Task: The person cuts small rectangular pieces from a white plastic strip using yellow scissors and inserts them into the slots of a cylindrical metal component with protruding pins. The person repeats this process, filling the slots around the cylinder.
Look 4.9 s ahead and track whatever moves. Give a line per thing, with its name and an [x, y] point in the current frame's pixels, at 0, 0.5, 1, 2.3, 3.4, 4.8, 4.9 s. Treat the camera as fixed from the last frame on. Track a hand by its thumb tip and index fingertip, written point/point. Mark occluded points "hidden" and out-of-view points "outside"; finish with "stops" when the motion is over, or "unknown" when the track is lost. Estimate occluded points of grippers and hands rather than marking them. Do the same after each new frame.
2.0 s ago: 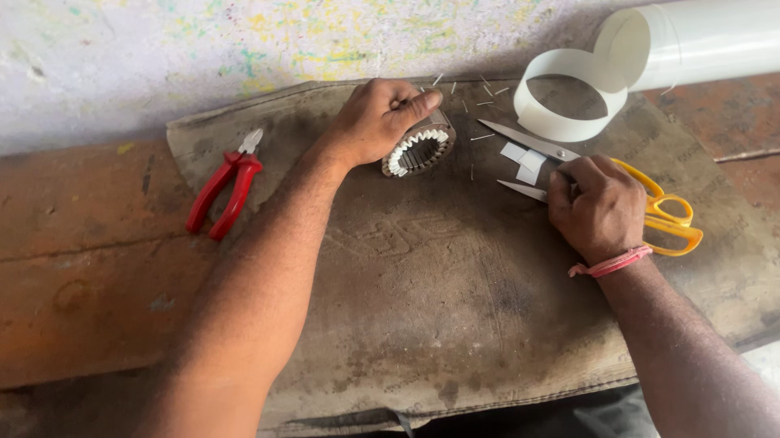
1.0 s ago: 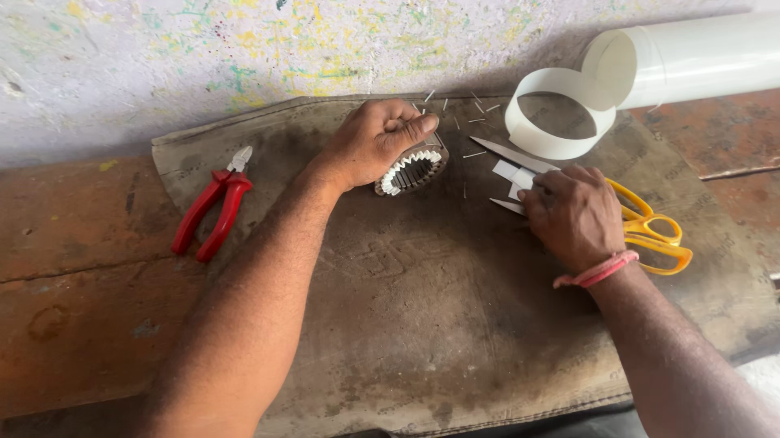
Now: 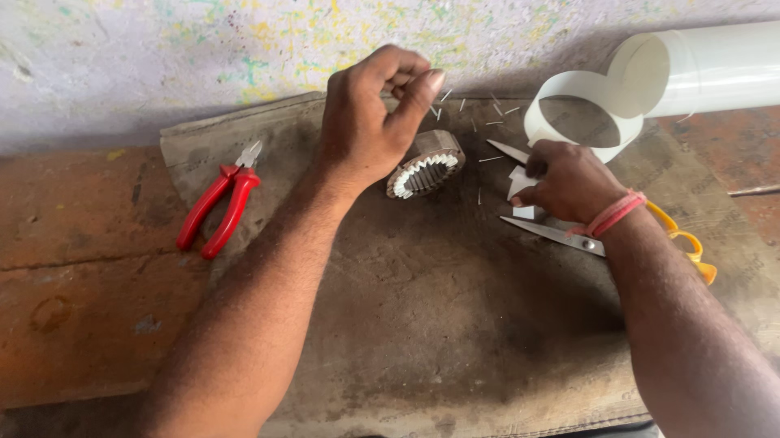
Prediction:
small white plastic piece: [524, 207] [480, 228] [478, 229] [478, 232] [477, 227] [486, 224] [487, 223]
left hand: [440, 75]/[430, 79] [489, 187]/[481, 194] [466, 219]/[464, 209] [461, 219]/[465, 215] [455, 225]/[458, 227] [465, 242]/[462, 231] [467, 242]/[464, 228]
right hand: [516, 199]/[533, 173] [488, 222]/[479, 207] [486, 220]/[483, 202] [483, 225]/[486, 216] [500, 227]/[484, 218] [502, 223]/[518, 222] [502, 222]/[519, 219]

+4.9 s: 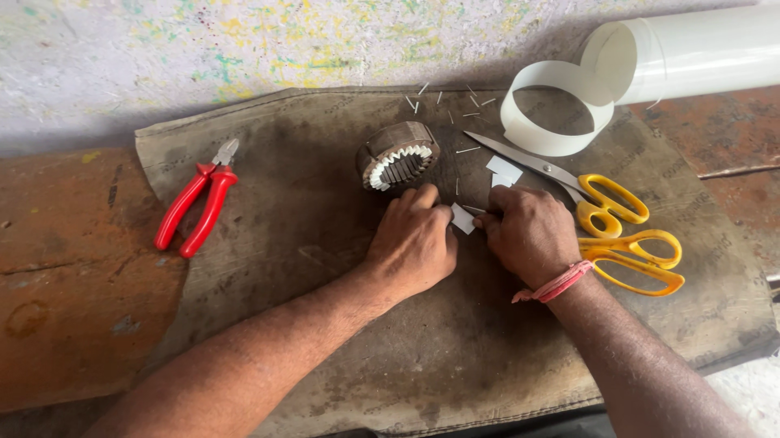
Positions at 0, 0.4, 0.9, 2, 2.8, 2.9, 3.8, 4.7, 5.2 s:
small white plastic piece: [462, 219] [463, 218] [458, 218] [467, 212] [465, 213] [466, 213] [468, 215] [461, 205] [423, 190]
left hand: [443, 238]/[440, 224] [444, 239]/[440, 226] [441, 242]/[440, 228] [478, 251]/[455, 215] [440, 219]/[473, 178] [437, 224]/[475, 179] [438, 228]/[462, 195] [459, 206]/[460, 184] [384, 140]/[390, 123]
right hand: [477, 217]/[493, 214] [471, 211]/[480, 208] [468, 214]/[470, 203] [485, 225]/[478, 212] [488, 234]/[473, 215] [488, 235]/[473, 215] [490, 254]/[472, 230] [473, 209]/[472, 200] [418, 202]/[406, 183]

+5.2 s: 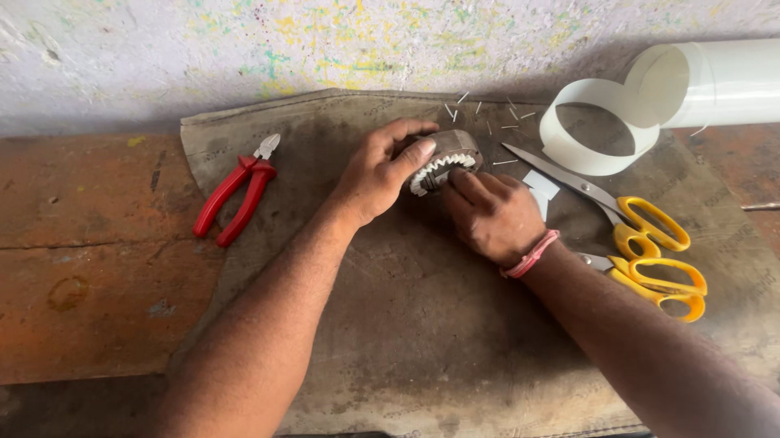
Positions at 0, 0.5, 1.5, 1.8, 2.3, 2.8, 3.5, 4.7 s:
cylindrical slotted metal stator: [444, 162] [458, 153] [465, 149] [465, 147] [463, 147] [465, 145] hidden [460, 160]
large yellow-handled scissors: [585, 186] [585, 186] [585, 186] [585, 186] [585, 186] [585, 186] [585, 186] [570, 178]
small white plastic piece: [464, 196] [431, 182] [451, 181] [450, 179] [449, 178] [447, 170] [497, 183] [481, 128]
left hand: [432, 145]/[437, 130] [461, 138]/[459, 133] [485, 136]/[464, 109] [478, 129]/[464, 116] [468, 125]/[460, 123] [466, 125]/[462, 127] [492, 192]/[507, 154] [481, 129]/[478, 140]
right hand: [457, 208]/[448, 188] [463, 201]/[446, 172] [458, 198]/[456, 171] [455, 200]/[455, 168] [452, 200]/[454, 172] [454, 191]/[458, 186] [516, 195]/[523, 191] [592, 269]/[564, 195]

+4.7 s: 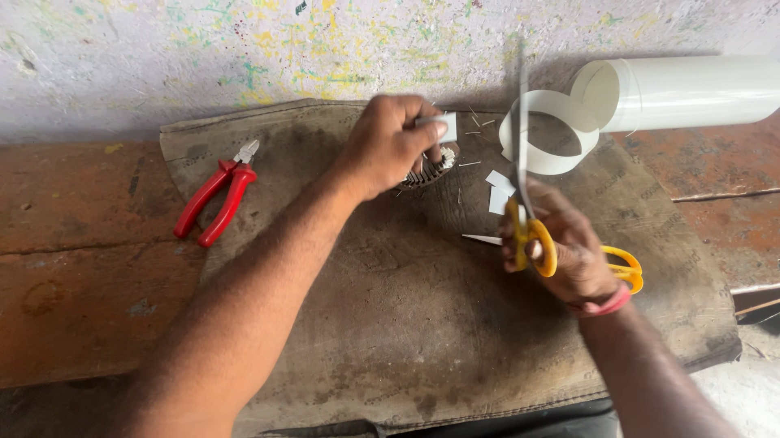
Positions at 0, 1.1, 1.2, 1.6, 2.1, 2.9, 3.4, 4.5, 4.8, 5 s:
large yellow-handled scissors: [520, 170] [479, 165] [480, 165] [479, 165] [480, 166] [535, 183] [537, 176] stops
smaller yellow-handled scissors: [546, 248] [546, 248] [546, 248] [546, 248] [546, 248] [546, 248] [540, 227] [539, 220] stops
small white plastic piece: [442, 127] [449, 78] [449, 78] [448, 78] [447, 80] [496, 163] [465, 223] [465, 229] stops
left hand: [442, 128]/[440, 137] [448, 70]/[449, 84] [447, 73]/[448, 86] [446, 74]/[448, 85] [446, 74]/[446, 89] [494, 167]/[494, 162] [454, 215]/[456, 213] [455, 216]/[461, 190] [452, 220]/[459, 194] [454, 218]/[460, 197]
right hand: [540, 247]/[517, 185] [493, 258]/[486, 196] [494, 258]/[486, 196] [497, 256]/[485, 198] [494, 254]/[483, 204] [567, 217]/[566, 202] [531, 227]/[539, 224] [472, 227]/[464, 214] [475, 227]/[467, 220] [476, 229]/[467, 223]

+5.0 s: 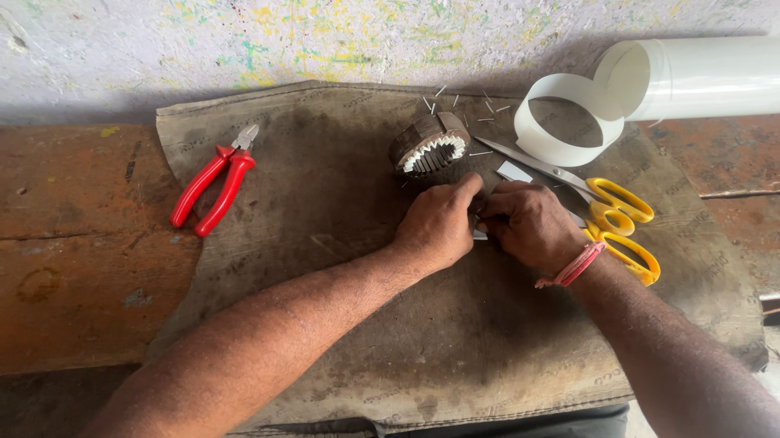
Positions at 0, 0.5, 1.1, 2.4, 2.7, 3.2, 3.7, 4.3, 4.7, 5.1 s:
smaller yellow-handled scissors: [561, 219] [563, 219] [564, 223] [573, 233] [564, 234] [564, 238] [557, 238] [559, 246] stops
small white plastic piece: [479, 230] [478, 231] [477, 229] [490, 218] stops
left hand: [466, 214]/[473, 191] [466, 214]/[475, 196] [450, 218]/[462, 212] [483, 236]/[484, 163] [479, 236]/[486, 163] [477, 236]/[486, 166] [477, 231]/[488, 163] [475, 234]/[487, 163] [473, 233]/[486, 162] [470, 234]/[481, 162]
right hand: [489, 227]/[480, 220] [486, 228]/[480, 222] [509, 236]/[483, 222] [534, 209]/[530, 203] [503, 218]/[514, 215] [501, 216]/[512, 214] [497, 212]/[511, 213] [500, 216]/[507, 216] [501, 216]/[510, 218] [505, 206]/[520, 209]

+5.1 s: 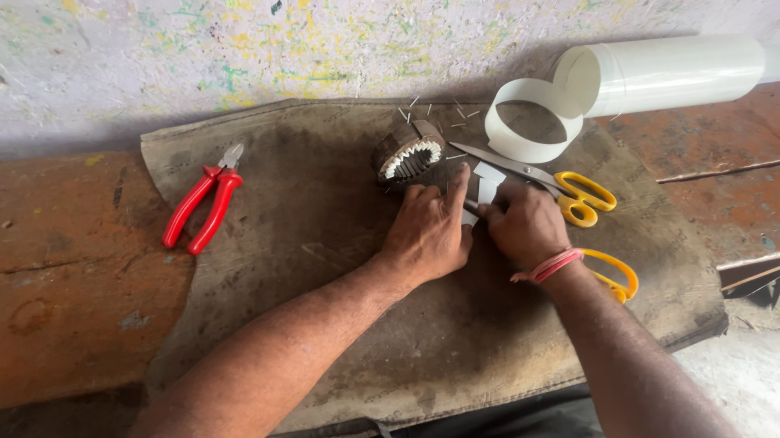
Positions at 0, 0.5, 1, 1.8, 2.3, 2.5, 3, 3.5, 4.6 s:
smaller yellow-handled scissors: [534, 237] [536, 242] [554, 233] [536, 231] [543, 238] [545, 236] [539, 238] stops
left hand: [455, 232]/[459, 165] [461, 232]/[464, 163] [466, 240]/[435, 166] [448, 230]/[466, 159] [446, 228]/[466, 154] [441, 231]/[459, 164] [439, 204]/[454, 167] [456, 196]/[450, 197] [446, 212]/[447, 211]
right hand: [485, 204]/[499, 206] [480, 210]/[491, 212] [497, 217]/[489, 208] [489, 230]/[469, 211] [493, 251]/[473, 225] [496, 252]/[473, 226] [482, 218]/[480, 198] [477, 212]/[481, 204] [465, 235]/[458, 202]

